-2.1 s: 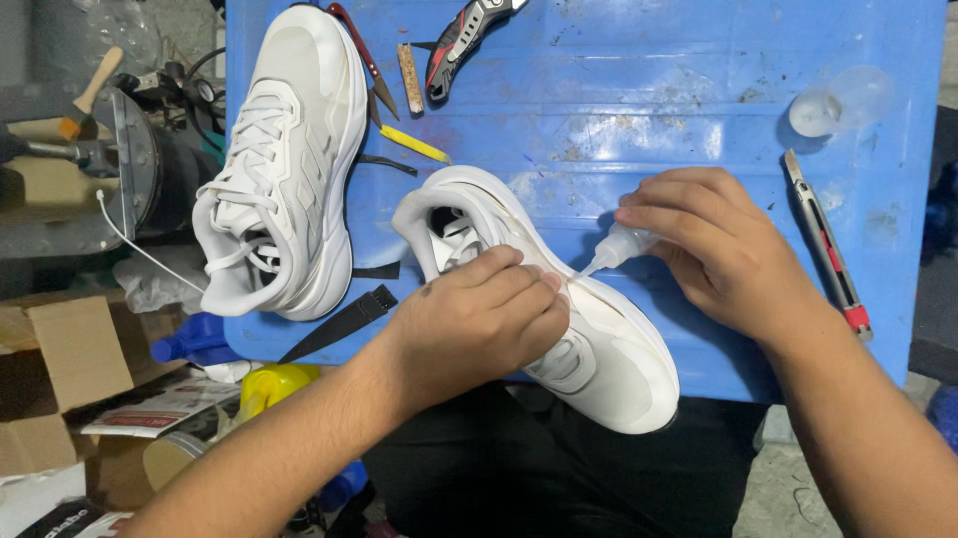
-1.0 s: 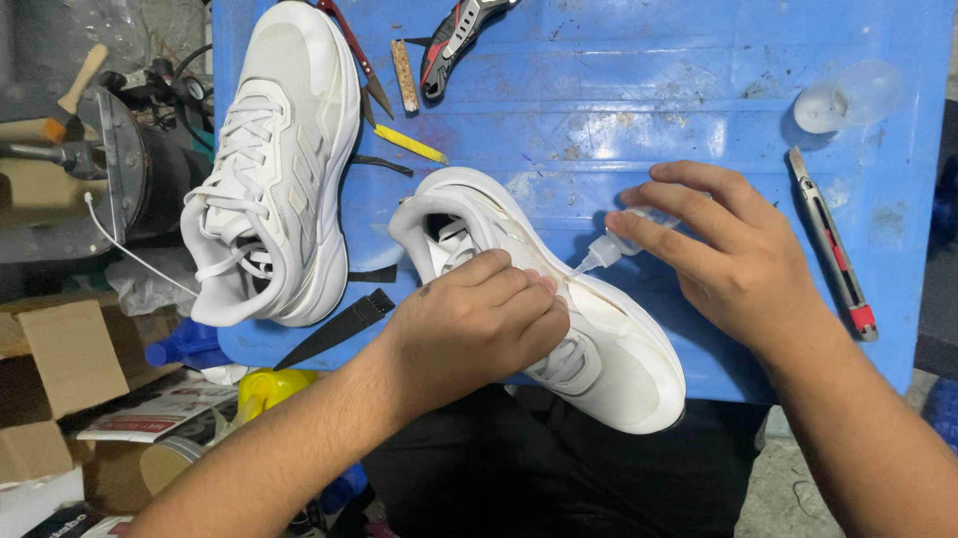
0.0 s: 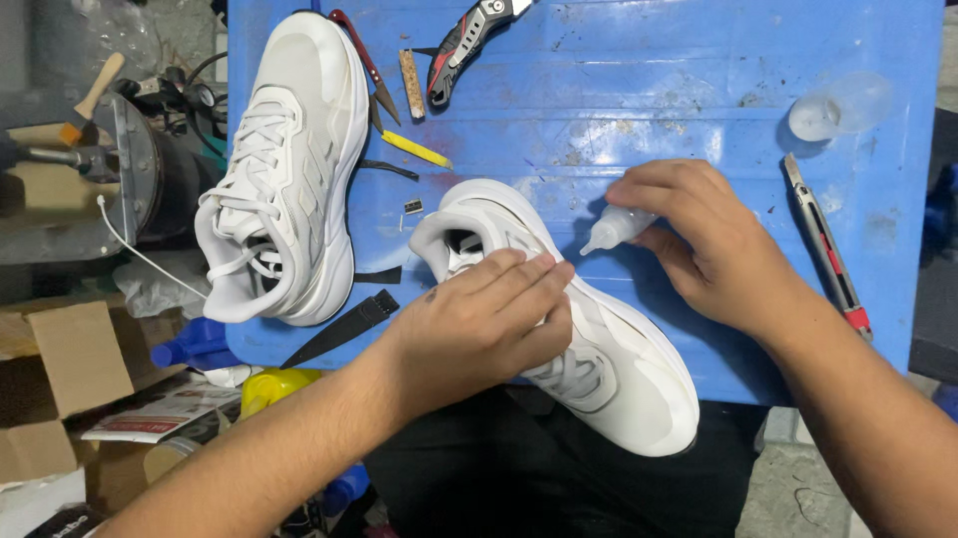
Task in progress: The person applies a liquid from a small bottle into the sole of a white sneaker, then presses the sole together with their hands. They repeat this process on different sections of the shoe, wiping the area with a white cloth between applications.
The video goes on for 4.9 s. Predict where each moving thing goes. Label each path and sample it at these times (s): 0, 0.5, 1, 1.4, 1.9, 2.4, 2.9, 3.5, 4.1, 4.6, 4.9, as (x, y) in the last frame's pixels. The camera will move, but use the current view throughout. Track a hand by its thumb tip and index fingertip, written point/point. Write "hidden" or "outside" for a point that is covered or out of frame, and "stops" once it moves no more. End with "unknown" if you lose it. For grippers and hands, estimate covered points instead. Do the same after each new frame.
white sneaker: (576, 326) (576, 319) (577, 317) (577, 318) (578, 319) (555, 320) (540, 307) (544, 302) stops
small clear glue bottle: (621, 226) (612, 228) (613, 229) (619, 233) (598, 211) (617, 194) (603, 207) (562, 192) (558, 189) stops
left hand: (543, 315)/(546, 302) (540, 302)/(537, 310) (543, 297)/(537, 307) (540, 306)/(534, 313) (535, 294)/(527, 315) (513, 288)/(546, 260) (482, 266)/(525, 226) (481, 268)/(478, 262) (481, 273)/(475, 271) stops
right hand: (639, 243)/(615, 197) (647, 217)/(599, 201) (653, 212)/(597, 203) (662, 219)/(604, 210) (630, 201)/(591, 184) (632, 207)/(619, 165) (624, 223)/(596, 180) (604, 184)/(549, 159) (596, 179)/(547, 156) (587, 178)/(540, 158) (583, 176)/(537, 156)

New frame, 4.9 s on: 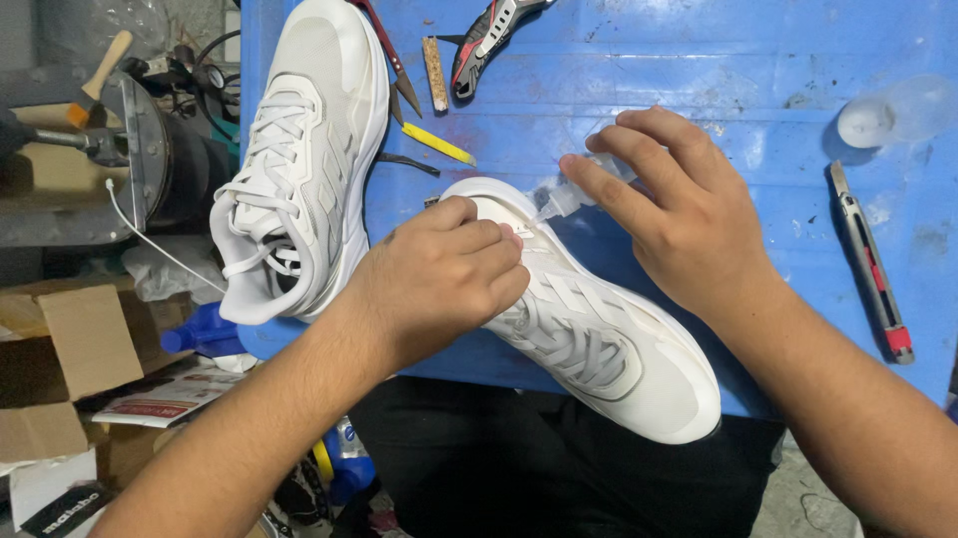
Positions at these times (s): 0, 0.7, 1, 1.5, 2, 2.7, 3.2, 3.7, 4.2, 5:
white sneaker: (567, 311) (569, 308) (568, 311) (575, 320) (579, 337) (602, 314) (591, 304) (593, 302) (597, 300) (595, 311)
small clear glue bottle: (578, 193) (581, 193) (590, 202) (626, 206) (656, 228) (669, 236) (650, 240) (653, 238) (654, 236) (697, 198)
gray and red snap-off utility knife: (870, 263) (870, 263) (870, 263) (870, 263) (870, 263) (870, 263) (870, 263) (870, 263) (870, 263) (847, 244)
left hand: (500, 278)/(494, 278) (496, 283)/(486, 287) (500, 289)/(485, 292) (542, 313)/(553, 288) (564, 362)/(566, 327) (592, 330)/(586, 328) (584, 315)/(581, 320) (581, 317)/(582, 319) (584, 314)/(585, 319) (570, 313)/(578, 291)
right hand: (611, 179)/(564, 157) (612, 183)/(569, 160) (614, 192)/(567, 173) (656, 212)/(616, 171) (679, 231)/(639, 199) (686, 241)/(658, 200) (670, 227)/(633, 211) (664, 233)/(630, 211) (660, 231)/(643, 203) (828, 261)/(864, 231)

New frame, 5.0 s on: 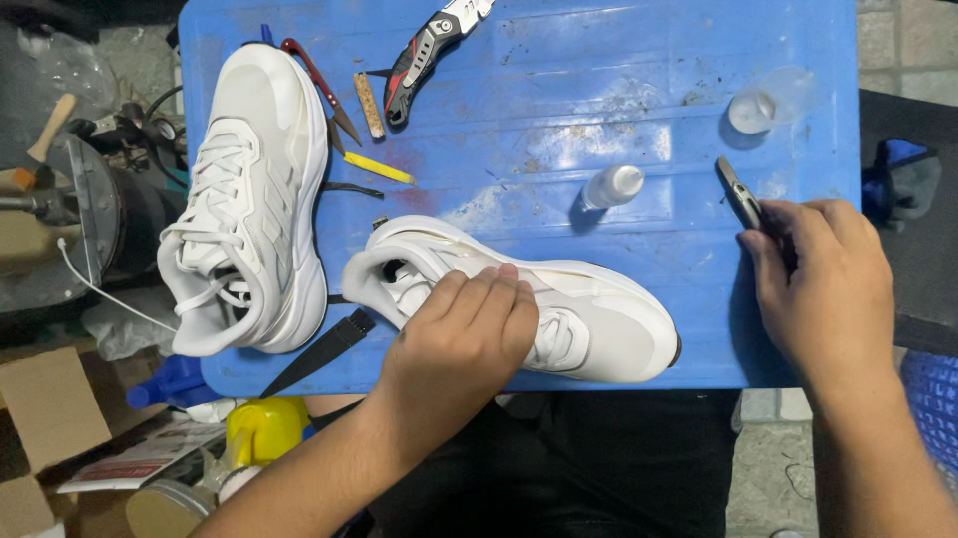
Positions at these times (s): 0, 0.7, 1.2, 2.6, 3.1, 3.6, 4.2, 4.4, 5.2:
white sneaker: (536, 303) (519, 295) (516, 297) (516, 301) (516, 300) (520, 299) (520, 302) (519, 301) (520, 413)
gray and red snap-off utility knife: (753, 217) (575, 272) (670, 268) (561, 277) (558, 278) (663, 281) (557, 282) (575, 277) (692, 388)
left hand: (514, 309)/(518, 287) (513, 314)/(512, 305) (514, 321)/(510, 313) (513, 315)/(507, 313) (513, 313)/(507, 311) (516, 317)/(510, 313) (511, 315)/(508, 313) (512, 318)/(510, 306) (509, 450)/(528, 454)
right hand: (745, 235)/(769, 204) (610, 305)/(590, 269) (631, 306)/(579, 266) (609, 316)/(579, 274) (593, 308)/(568, 270) (606, 311)/(581, 275) (602, 314)/(568, 281) (618, 312)/(598, 273) (586, 367)/(553, 232)

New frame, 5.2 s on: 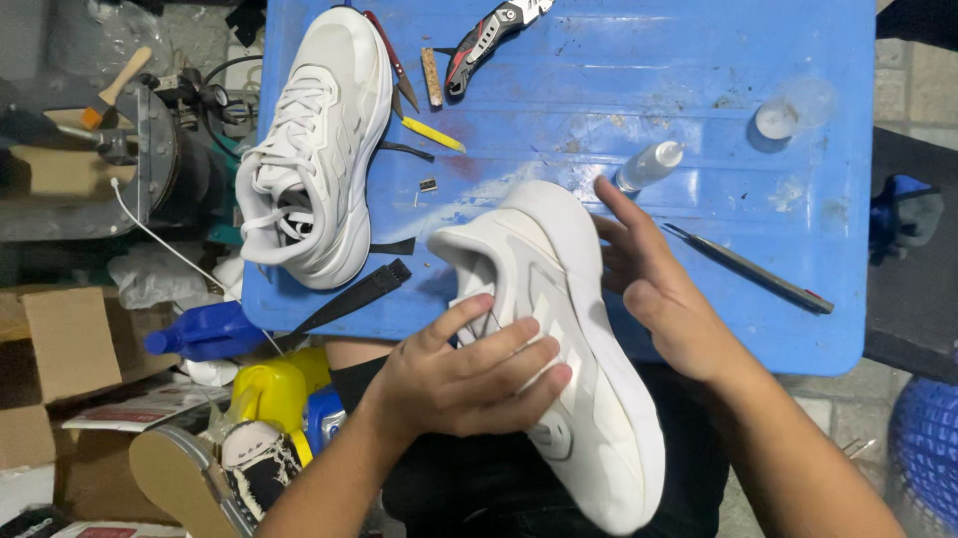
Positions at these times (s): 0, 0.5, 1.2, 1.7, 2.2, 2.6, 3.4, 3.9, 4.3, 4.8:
white sneaker: (561, 336) (560, 386) (519, 385) (502, 364) (508, 311) (556, 235) (523, 169) (516, 157) (509, 163) (507, 162)
small clear glue bottle: (648, 167) (648, 167) (648, 167) (648, 167) (648, 167) (648, 167) (648, 167) (670, 169) (640, 242) (620, 252)
left hand: (546, 372)/(567, 369) (539, 415)/(496, 393) (516, 363)/(533, 352) (489, 343)/(516, 337) (530, 365)/(515, 319) (524, 318)/(494, 237) (521, 245)/(455, 198) (543, 223)/(460, 206) (548, 236)/(450, 177) (535, 224)/(456, 175)
right hand: (632, 287)/(603, 188) (594, 348)/(594, 276) (556, 381)/(544, 335) (533, 367)/(539, 293) (536, 343)/(580, 228) (599, 264)/(632, 159) (667, 201)/(751, 116) (660, 198)/(682, 150) (635, 265)/(647, 216) (612, 275)/(611, 231)

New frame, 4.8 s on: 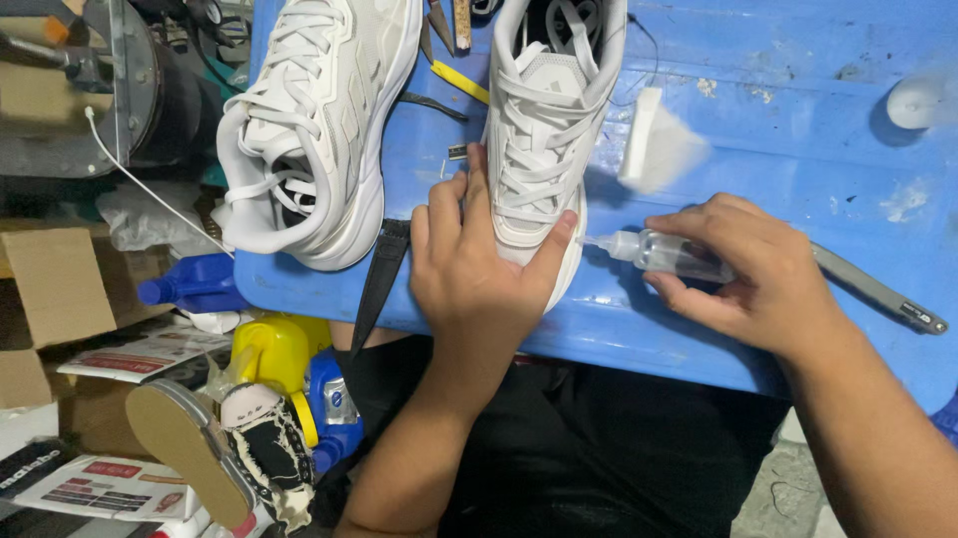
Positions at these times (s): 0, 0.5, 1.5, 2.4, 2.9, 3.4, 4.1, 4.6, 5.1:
white sneaker: (543, 134) (540, 134) (533, 141) (528, 147) (551, 141) (578, 146) (580, 136) (608, 171) (608, 171)
small clear glue bottle: (669, 254) (664, 263) (658, 286) (646, 313) (675, 267) (668, 255) (662, 249) (709, 270) (716, 265)
white cloth tag: (659, 142) (659, 142) (659, 142) (659, 142) (659, 142) (659, 142) (659, 142) (660, 237) (650, 182)
left hand: (570, 216)/(476, 147) (566, 226)/(478, 148) (550, 227)/(477, 151) (554, 219)/(474, 149) (569, 223)/(469, 155) (563, 225)/(487, 135) (577, 189)/(509, 140) (673, 197)/(675, 181) (694, 8)/outside
right hand: (654, 278)/(659, 226) (650, 283)/(652, 232) (646, 307)/(639, 254) (640, 327)/(629, 279) (658, 290)/(659, 240) (661, 278)/(667, 227) (646, 264)/(662, 218) (701, 285)/(716, 231) (697, 282)/(712, 228)

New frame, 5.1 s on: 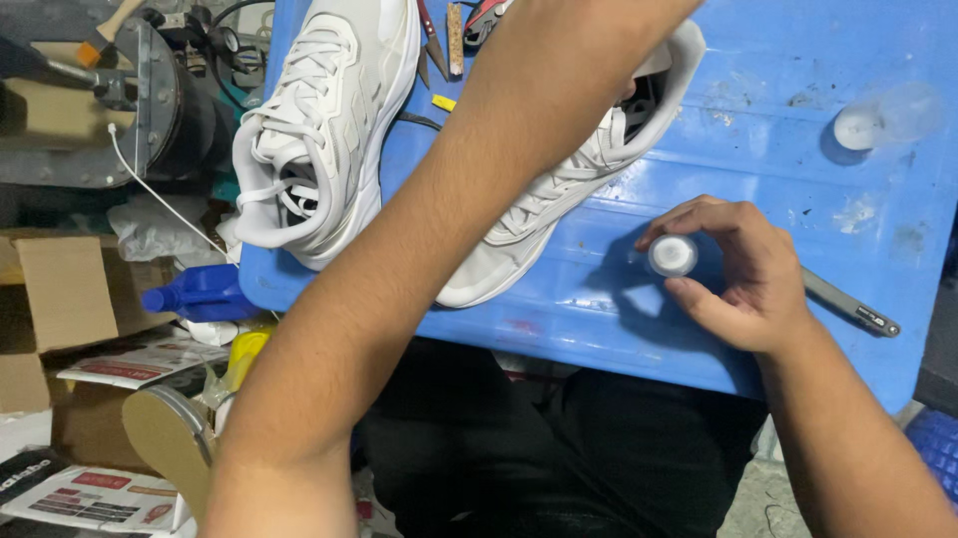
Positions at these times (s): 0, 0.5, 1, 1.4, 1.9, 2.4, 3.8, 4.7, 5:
white sneaker: (576, 176) (576, 176) (576, 176) (570, 138) (560, 126) (560, 117) (547, 131) (550, 137) (551, 140)
small clear glue bottle: (672, 256) (664, 254) (660, 250) (653, 245) (641, 223) (637, 223) (645, 247) (629, 262) (623, 268)
white cloth tag: (615, 183) (603, 132) (591, 77) stops
left hand: (650, 40)/(665, 27) (651, 92)/(665, 65) (611, 161)/(608, 60) (552, 213)/(508, 131) (550, 190)/(502, 121) (550, 190)/(507, 124) (552, 225)/(477, 146) (543, 219)/(486, 149) (543, 219)/(487, 150)
right hand: (666, 280)/(677, 230) (657, 275)/(666, 229) (654, 274)/(663, 226) (643, 270)/(653, 219) (621, 245)/(632, 196) (620, 241)/(629, 188) (629, 267)/(642, 221) (620, 283)/(618, 237) (614, 288)/(611, 245)

